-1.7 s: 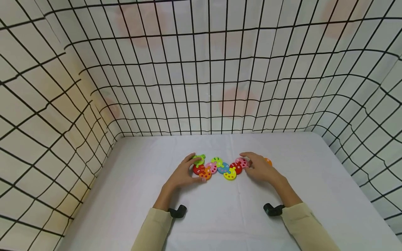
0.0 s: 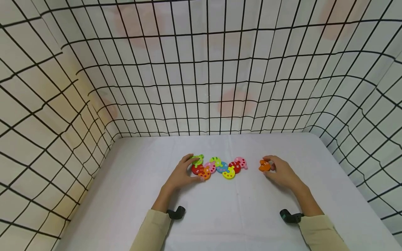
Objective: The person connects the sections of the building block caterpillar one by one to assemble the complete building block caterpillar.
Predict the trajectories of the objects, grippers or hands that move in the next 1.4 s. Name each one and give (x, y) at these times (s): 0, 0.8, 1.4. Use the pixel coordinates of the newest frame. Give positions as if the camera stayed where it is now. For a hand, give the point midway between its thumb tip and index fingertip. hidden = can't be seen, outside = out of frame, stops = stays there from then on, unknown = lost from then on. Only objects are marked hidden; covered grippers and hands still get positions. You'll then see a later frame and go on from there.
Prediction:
orange caterpillar tail block: (265, 166) (256, 165) (249, 166)
right hand: (266, 165) (257, 165) (249, 167)

